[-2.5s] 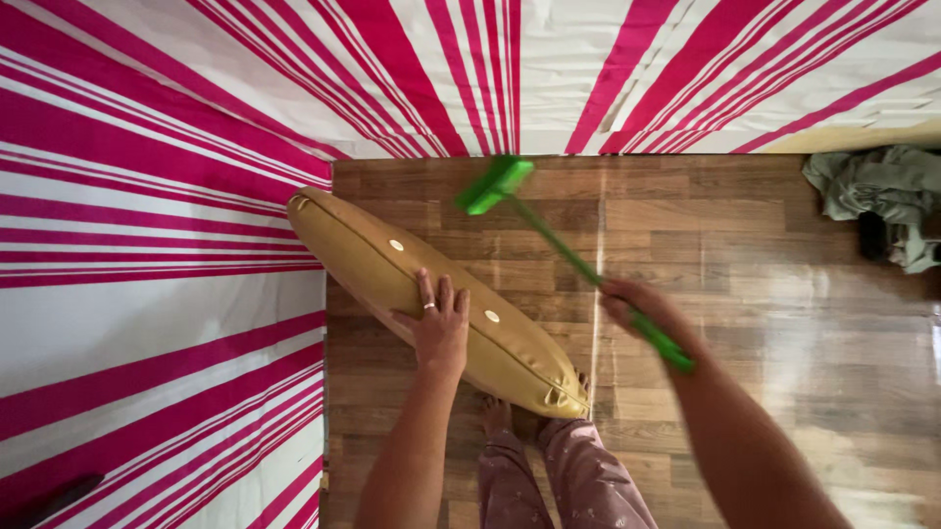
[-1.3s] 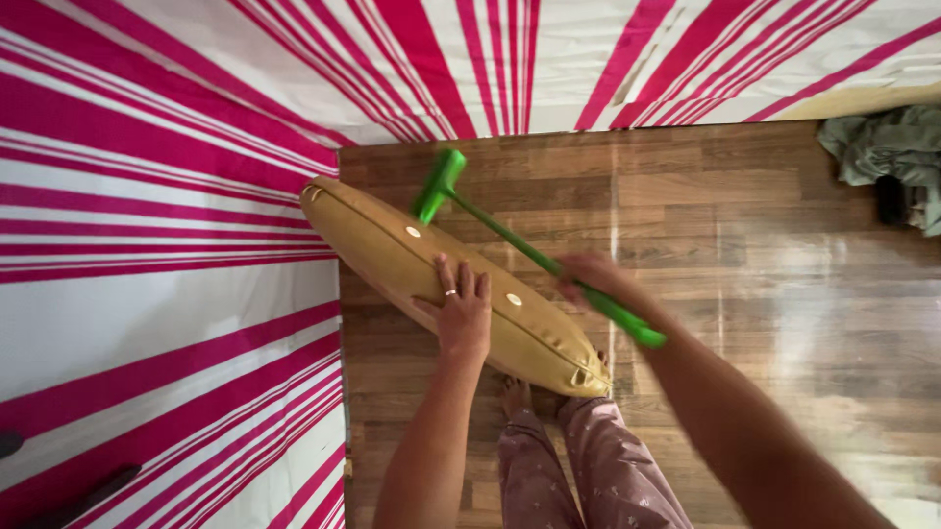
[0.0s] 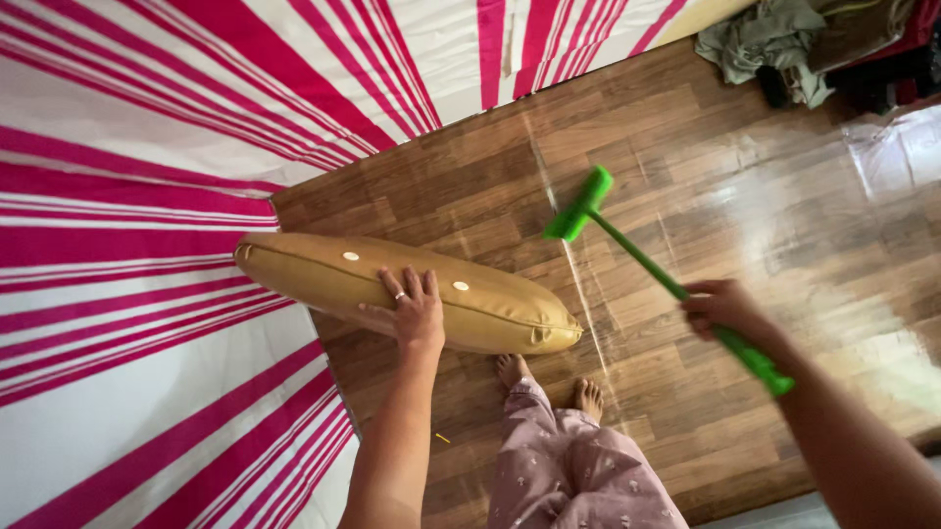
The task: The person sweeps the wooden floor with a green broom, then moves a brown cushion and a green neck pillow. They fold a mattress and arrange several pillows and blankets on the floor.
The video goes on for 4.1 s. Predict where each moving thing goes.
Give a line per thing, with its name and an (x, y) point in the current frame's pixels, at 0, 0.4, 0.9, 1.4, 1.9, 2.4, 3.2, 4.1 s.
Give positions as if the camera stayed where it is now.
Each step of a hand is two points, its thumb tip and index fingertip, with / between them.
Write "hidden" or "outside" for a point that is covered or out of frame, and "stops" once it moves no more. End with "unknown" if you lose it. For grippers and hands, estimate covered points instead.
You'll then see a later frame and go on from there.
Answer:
green broom: (647, 263) (627, 283) (552, 246) (598, 194) (696, 126) (732, 129) (781, 141) (772, 137)
brown leather cushion: (404, 294) (408, 290) (408, 286) (404, 260) (434, 203) (447, 153) (448, 140) (454, 138)
left hand: (429, 303)/(426, 271) (449, 332)/(473, 281) (450, 322)/(467, 275) (437, 278)/(446, 234) (468, 200)/(469, 147) (496, 123)/(505, 83) (520, 107)/(449, 94) (545, 117)/(559, 56)
right hand: (681, 304)/(675, 296) (673, 320)/(664, 316) (597, 285)/(591, 272) (630, 223)/(622, 220) (738, 158)/(730, 162) (779, 162)/(775, 165) (812, 190)/(798, 186) (807, 190)/(795, 187)

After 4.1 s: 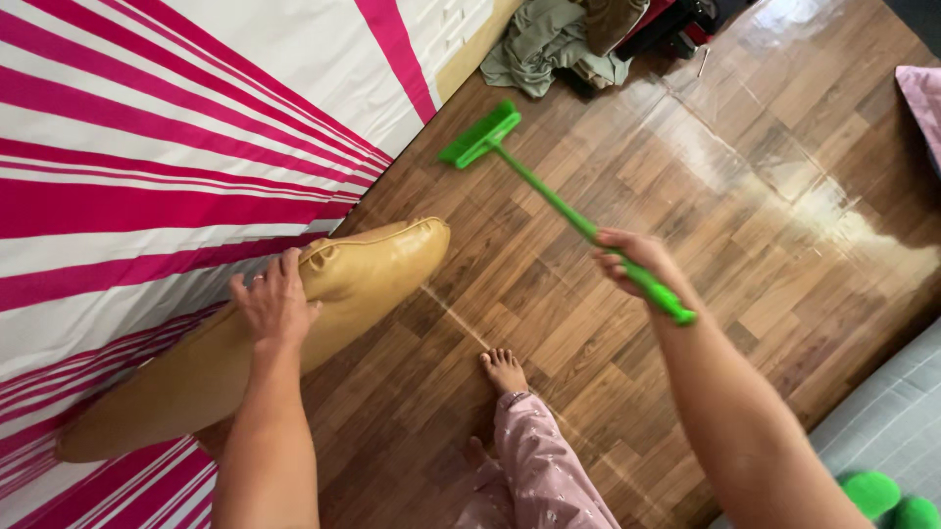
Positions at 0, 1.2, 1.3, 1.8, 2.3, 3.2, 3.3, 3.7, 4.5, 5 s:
green broom: (553, 198) (545, 303) (516, 329) (561, 384) (714, 413) (560, 491) (550, 480) (571, 467) (516, 413) (396, 442)
brown leather cushion: (265, 341) (264, 320) (264, 320) (264, 320) (264, 320) (389, 373) (385, 368) (386, 358) (285, 371) (284, 362)
left hand: (318, 308)/(293, 251) (347, 409)/(313, 362) (355, 428)/(323, 382) (389, 502)/(362, 456) (461, 528)/(438, 484) (417, 482)/(421, 466) (422, 470)/(428, 459) (427, 442)/(453, 439) (306, 410)/(231, 385) (306, 402)/(248, 367)
right hand: (608, 239)/(599, 236) (584, 363)/(586, 336) (558, 378)/(558, 355) (600, 448)/(598, 421) (733, 456)/(721, 438) (608, 509)/(604, 512) (607, 501)/(604, 503) (593, 464)/(573, 463) (555, 439)/(543, 424) (423, 451)/(419, 442)

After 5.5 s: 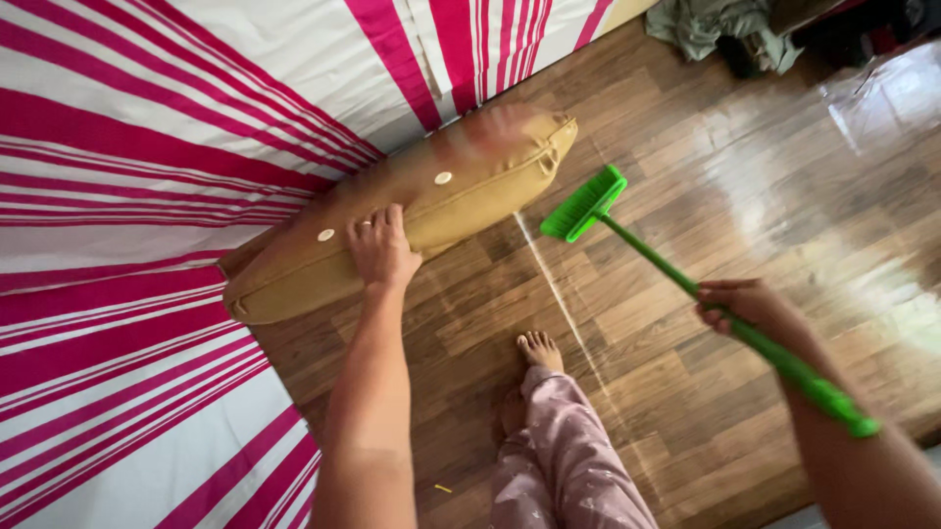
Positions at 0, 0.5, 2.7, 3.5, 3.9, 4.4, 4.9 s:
green broom: (669, 270) (619, 229) (422, 428) (591, 461) (731, 412) (861, 460) (761, 470)
brown leather cushion: (404, 213) (409, 191) (408, 163) stops
left hand: (413, 248)/(396, 208) (415, 189)/(387, 131) (392, 518)/(365, 495) (497, 454)/(480, 420) (559, 449)/(538, 417) (640, 426)/(622, 389) (707, 421)/(688, 382)
right hand: (704, 291)/(693, 287) (634, 227)/(629, 232) (482, 445)/(479, 449) (645, 478)/(636, 473) (774, 485)/(753, 458) (891, 508)/(870, 489) (806, 507)/(788, 493)

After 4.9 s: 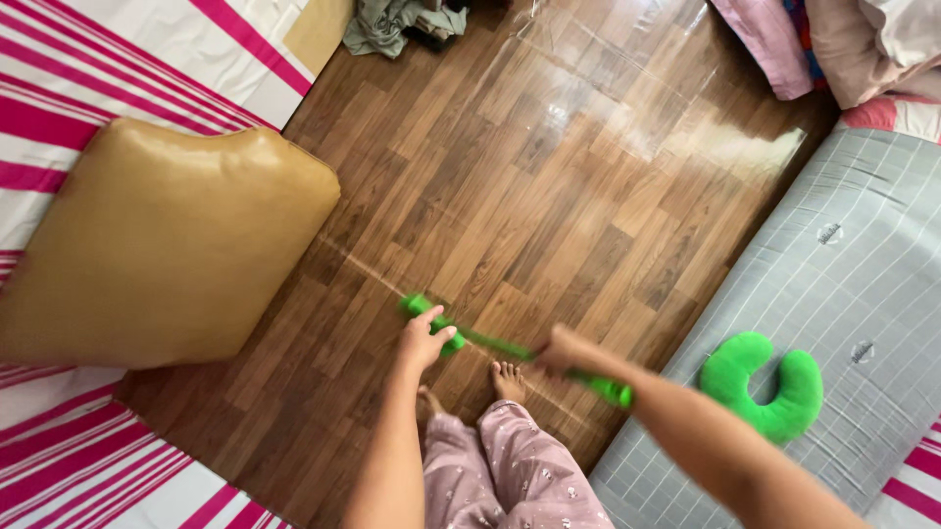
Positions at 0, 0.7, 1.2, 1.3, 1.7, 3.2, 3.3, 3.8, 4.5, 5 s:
green broom: (507, 348) (488, 290) (479, 230) (412, 268) (562, 177) (441, 69) (383, 81) (406, 82) (394, 71) (408, 106)
left hand: (452, 332)/(438, 308) (434, 292)/(425, 268) (388, 267)/(384, 243) (388, 254)/(385, 230) (368, 251)/(366, 229) (360, 202)/(356, 189) (362, 208)/(358, 196) (359, 219)/(357, 208) (380, 193)/(382, 183) (404, 178)/(407, 167)
right hand: (544, 360)/(540, 355) (526, 306)/(524, 300) (504, 270)/(499, 254) (450, 292)/(448, 283) (569, 212)/(571, 206) (476, 82)/(471, 82) (416, 89)/(410, 94) (448, 86)/(448, 97) (443, 78)/(441, 87) (459, 118)/(452, 119)

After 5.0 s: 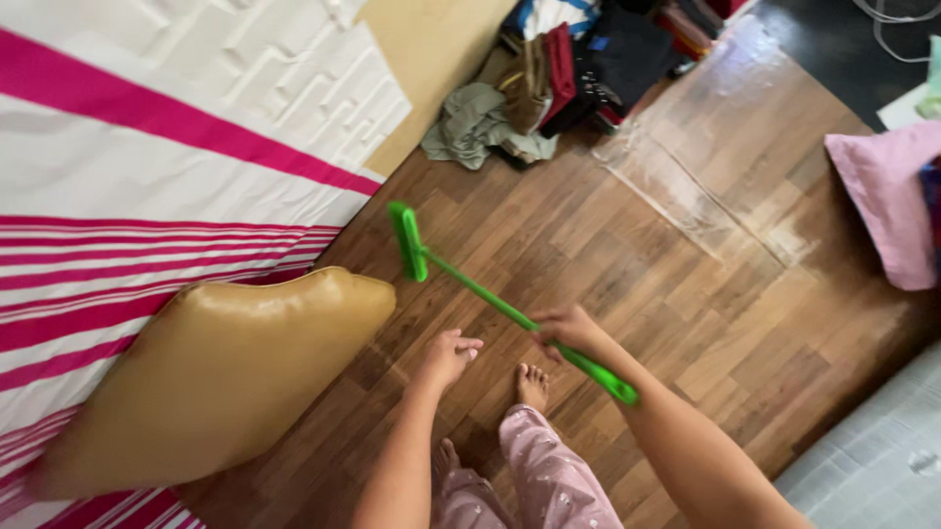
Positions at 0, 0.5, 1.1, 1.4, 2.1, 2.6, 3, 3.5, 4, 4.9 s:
green broom: (493, 300) (709, 314) (666, 234) (716, 327) (767, 366) (653, 395) (628, 360) (604, 299) (441, 287) (400, 302)
left hand: (473, 355)/(477, 341) (491, 345)/(496, 334) (494, 343)/(500, 330) (505, 344)/(511, 333) (500, 346)/(507, 335) (513, 358)/(519, 348) (479, 373)/(481, 350) (420, 409)/(415, 381) (393, 426)/(383, 402) (205, 385)/(133, 341)
right hand: (547, 332)/(538, 321) (743, 365)/(731, 353) (704, 275)/(697, 277) (719, 374)/(711, 363) (778, 421)/(774, 408) (691, 434)/(683, 421) (658, 422)/(652, 398) (643, 322)/(631, 317) (477, 309)/(479, 317) (409, 334)/(409, 337)

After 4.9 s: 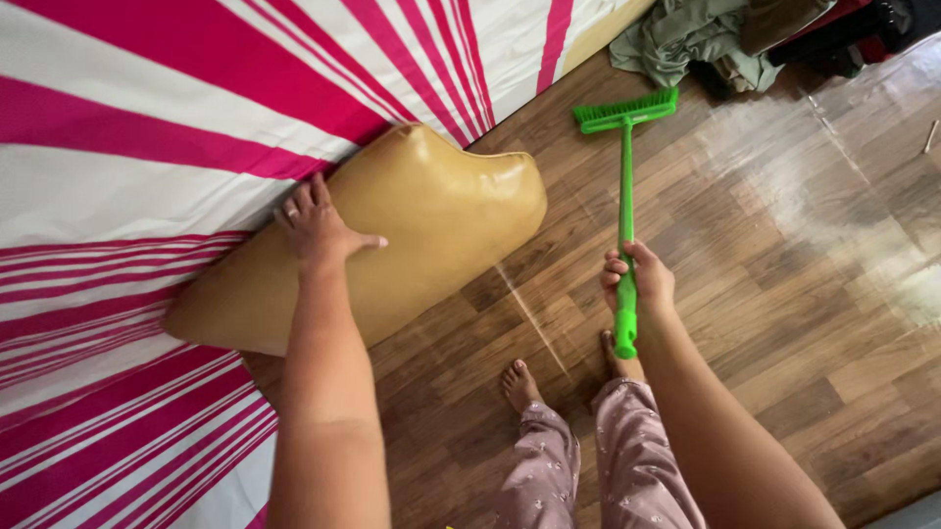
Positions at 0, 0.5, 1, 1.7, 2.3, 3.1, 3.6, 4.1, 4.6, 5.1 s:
green broom: (626, 203) (614, 196) (620, 184) (575, 184) (589, 173) (590, 181) (571, 141) (499, 85) (482, 75) (482, 75)
brown leather cushion: (368, 247) (399, 324) (421, 354) (412, 280) (426, 288) stops
left hand: (382, 249)/(314, 176) (427, 330)/(396, 283) (436, 357)/(415, 300) (427, 239)/(373, 201) (488, 328)/(445, 281) (544, 335)/(501, 276) (607, 91)/(590, 100) outside (747, 255)/(681, 210) (893, 407)/(884, 336)
right hand: (628, 242)/(625, 246) (606, 232)/(602, 237) (597, 224)/(599, 227) (522, 238)/(529, 234) (525, 253)/(537, 245) (533, 247)/(536, 244) (647, 199)/(617, 196) (696, 192)/(672, 186) (828, 231)/(881, 223) (921, 448)/outside

